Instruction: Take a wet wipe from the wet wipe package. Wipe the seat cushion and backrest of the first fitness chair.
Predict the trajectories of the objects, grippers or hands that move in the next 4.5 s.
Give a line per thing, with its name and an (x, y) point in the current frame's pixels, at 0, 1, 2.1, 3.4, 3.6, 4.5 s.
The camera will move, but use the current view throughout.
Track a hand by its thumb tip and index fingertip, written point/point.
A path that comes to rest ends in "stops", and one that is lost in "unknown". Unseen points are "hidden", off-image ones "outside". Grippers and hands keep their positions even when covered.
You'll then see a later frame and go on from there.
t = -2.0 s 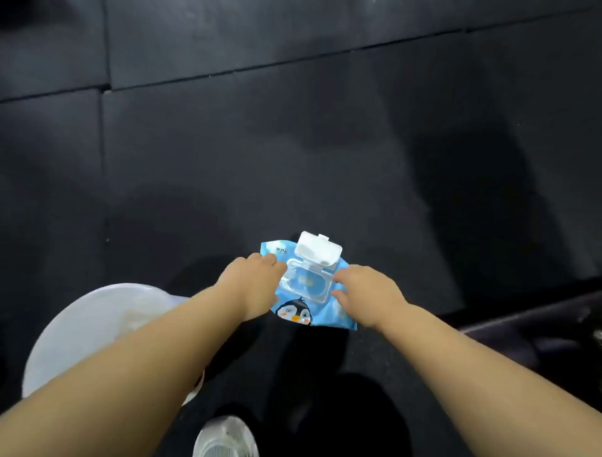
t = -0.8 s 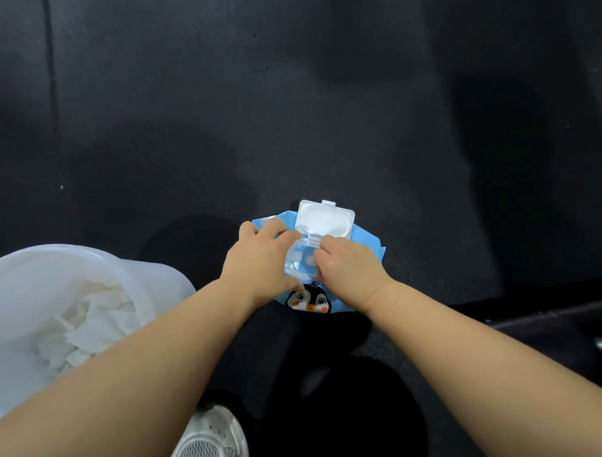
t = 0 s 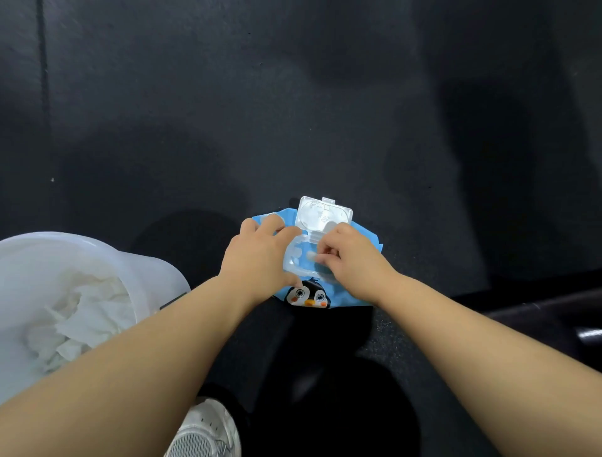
white wet wipe: (313, 258) (356, 270) (341, 259) hidden hidden hidden
right hand: (315, 251)/(319, 257) (322, 254)/(322, 256) (331, 254)/(331, 255) unknown

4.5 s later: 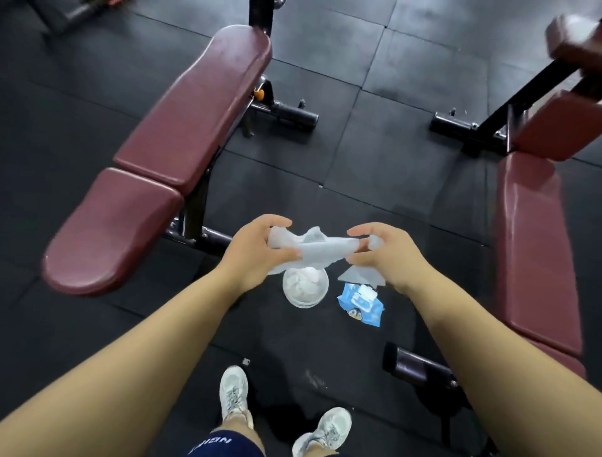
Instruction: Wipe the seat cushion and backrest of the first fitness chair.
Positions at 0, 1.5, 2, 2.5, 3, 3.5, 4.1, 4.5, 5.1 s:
white wet wipe: (325, 253) (242, 48) (263, 23) outside outside outside (234, 37) (224, 23) (230, 42)
left hand: (302, 252)/(293, 223) (237, 30)/(240, 42) (251, 15)/(256, 9) outside outside/(259, 3) (226, 26)/(225, 31) (229, 52)/(216, 46) (226, 49)/(209, 44) (226, 54)/(211, 48)
right hand: (347, 257)/(347, 234) (252, 47)/(256, 33) (268, 29)/(274, 19) outside outside outside (241, 42)/(233, 35) (223, 25)/(223, 25) (237, 42)/(226, 42)

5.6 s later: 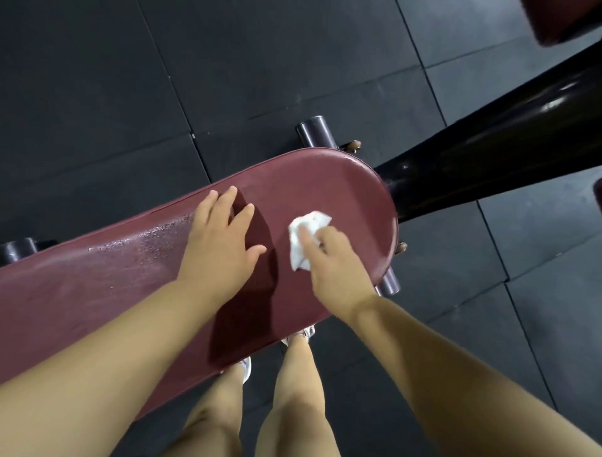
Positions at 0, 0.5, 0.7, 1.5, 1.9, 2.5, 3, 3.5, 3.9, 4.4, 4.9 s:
white wet wipe: (307, 237) (306, 256) (359, 242) (369, 257) (349, 257) (302, 224) (268, 180) (240, 178) (188, 203) (187, 245) (201, 297)
left hand: (261, 246)/(248, 202) (274, 268)/(267, 215) (276, 269)/(267, 215) (273, 268)/(267, 218) (191, 307)/(186, 253) (170, 295)/(157, 242) (171, 299)/(152, 248) (147, 299)/(126, 249) (123, 297)/(107, 246) (121, 297)/(108, 246) (119, 345)/(103, 296)
right hand: (324, 262)/(303, 232) (313, 270)/(305, 252) (362, 248)/(359, 253) (356, 270)/(356, 258) (335, 270)/(334, 250) (293, 249)/(291, 214) (263, 196)/(257, 171) (243, 189)/(239, 170) (193, 209)/(186, 191) (188, 256)/(183, 238) (212, 317)/(199, 297)

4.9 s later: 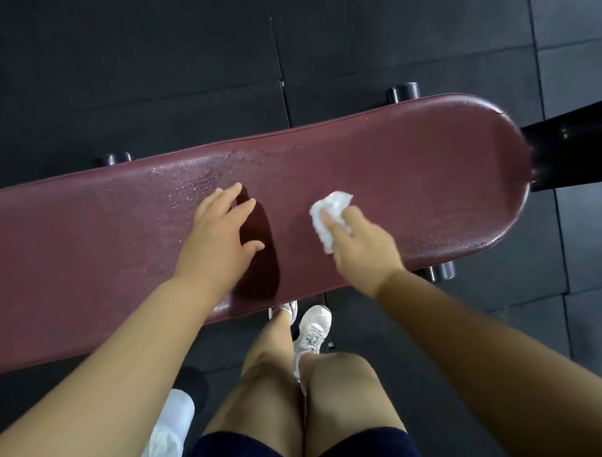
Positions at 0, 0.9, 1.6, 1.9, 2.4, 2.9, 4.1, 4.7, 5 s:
white wet wipe: (329, 218) (308, 267) (271, 253) (244, 252) (312, 204) (326, 152) (197, 159) (128, 218) (257, 207)
left hand: (261, 242)/(252, 196) (271, 257)/(262, 208) (194, 261)/(194, 216) (195, 260)/(196, 214) (196, 258)/(196, 213) (175, 224)/(146, 172) (175, 224)/(141, 163) (107, 268)/(72, 208) (106, 266)/(70, 207)
right hand: (338, 237)/(326, 218) (318, 285)/(310, 259) (285, 274)/(277, 263) (253, 277)/(252, 245) (307, 223)/(317, 197) (315, 176)/(325, 140) (201, 180)/(195, 161) (140, 239)/(130, 210) (249, 221)/(260, 192)

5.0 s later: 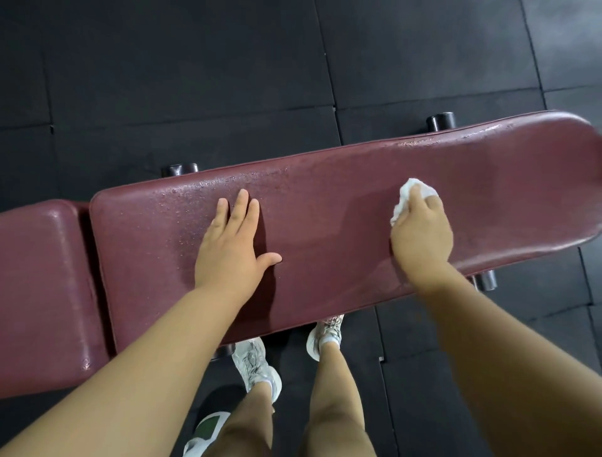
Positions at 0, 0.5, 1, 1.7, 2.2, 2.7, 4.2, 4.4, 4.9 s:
white wet wipe: (411, 198) (438, 244) (397, 269) (316, 226) (346, 160) (330, 149) (241, 169) (208, 171) (220, 190)
left hand: (281, 248)/(252, 192) (280, 248)/(253, 193) (246, 297)/(236, 252) (220, 277)/(207, 230) (213, 269)/(192, 220) (211, 270)/(192, 219) (89, 263)/(79, 209) (85, 259)/(66, 203) (78, 255)/(61, 197)
right hand: (405, 209)/(412, 185) (430, 255)/(438, 238) (393, 278)/(385, 256) (316, 248)/(304, 236) (348, 176)/(345, 163) (329, 164)/(326, 148) (239, 181)/(237, 167) (208, 186)/(205, 179) (220, 210)/(216, 192)

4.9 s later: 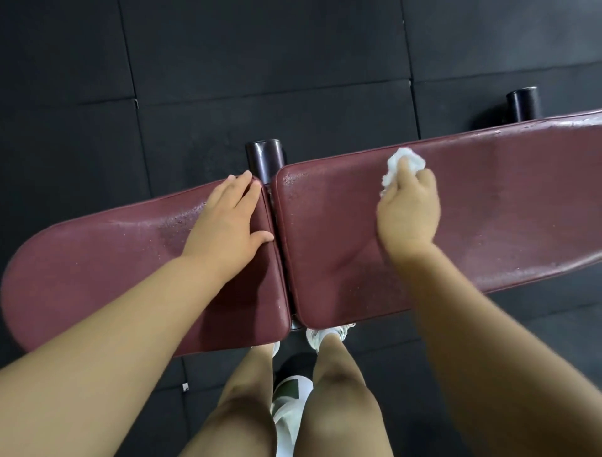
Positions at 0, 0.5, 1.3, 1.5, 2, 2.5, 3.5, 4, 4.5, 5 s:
white wet wipe: (402, 168) (439, 199) (316, 296) (466, 257) (455, 275) (380, 301) (273, 176) (290, 262) (308, 314) (196, 195)
left hand: (273, 228)/(257, 172) (284, 236)/(273, 180) (305, 255)/(303, 202) (308, 258)/(307, 210) (331, 280)/(331, 240) (333, 278)/(334, 236) (235, 265)/(218, 206) (234, 265)/(219, 206) (207, 267)/(202, 213) (142, 285)/(115, 228)
right hand: (401, 188)/(393, 170) (431, 211)/(431, 193) (331, 317)/(313, 294) (458, 259)/(444, 254) (454, 294)/(445, 267) (386, 326)/(379, 292) (281, 195)/(272, 167) (295, 288)/(286, 259) (309, 331)/(301, 320) (207, 222)/(197, 193)

